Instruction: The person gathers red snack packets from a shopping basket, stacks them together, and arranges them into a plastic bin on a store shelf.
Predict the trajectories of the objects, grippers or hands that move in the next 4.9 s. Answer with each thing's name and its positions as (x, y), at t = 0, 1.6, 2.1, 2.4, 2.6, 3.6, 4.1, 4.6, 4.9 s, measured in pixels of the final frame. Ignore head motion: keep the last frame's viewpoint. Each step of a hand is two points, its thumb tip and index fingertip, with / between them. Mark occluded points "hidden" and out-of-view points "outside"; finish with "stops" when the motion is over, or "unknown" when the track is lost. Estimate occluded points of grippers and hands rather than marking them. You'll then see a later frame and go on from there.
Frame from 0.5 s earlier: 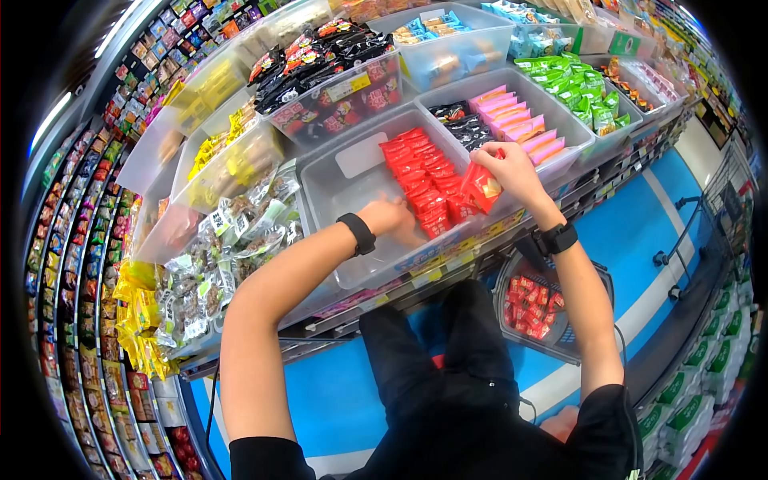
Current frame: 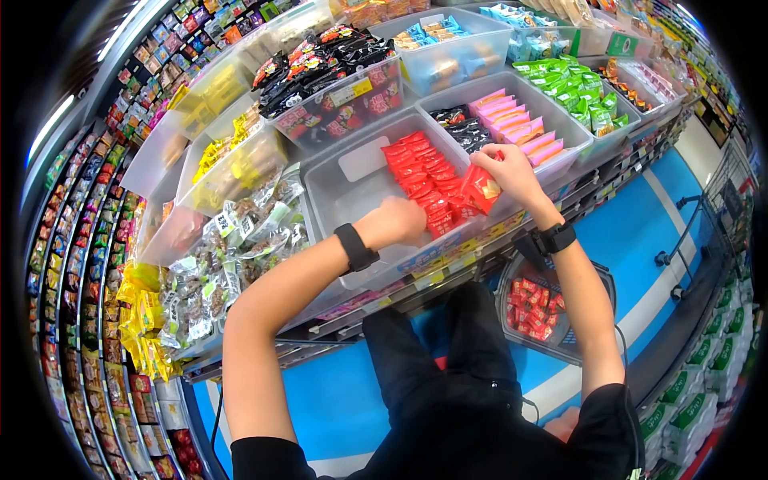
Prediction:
left hand: (425, 242)/(408, 223) (480, 207)/(483, 192) (475, 210)/(480, 202) (463, 202)/(469, 187) (461, 198)/(466, 182) (454, 213)/(453, 178) (446, 217)/(458, 194) (438, 229)/(437, 224) (443, 223)/(444, 215)
right hand: (473, 155)/(475, 161) (478, 146)/(476, 159) (480, 147)/(477, 159) (481, 148)/(478, 159) (481, 147)/(480, 159) (464, 178)/(470, 180) (465, 151)/(473, 165) (463, 164)/(464, 166) (463, 163)/(469, 167)

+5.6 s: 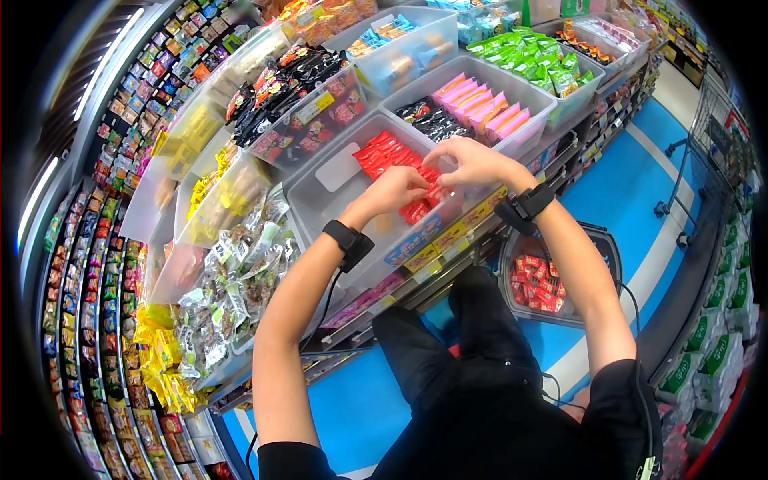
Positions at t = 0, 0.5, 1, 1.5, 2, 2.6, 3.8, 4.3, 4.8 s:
left hand: (426, 191)/(425, 184) (429, 203)/(428, 199) (438, 185)/(436, 179) (448, 194)/(449, 177) (449, 204)/(440, 177) (451, 202)/(444, 180) (445, 190)/(441, 189) (417, 215)/(430, 209) (414, 173)/(411, 160)
right hand: (442, 176)/(436, 166) (441, 163)/(438, 161) (440, 155)/(437, 157) stops

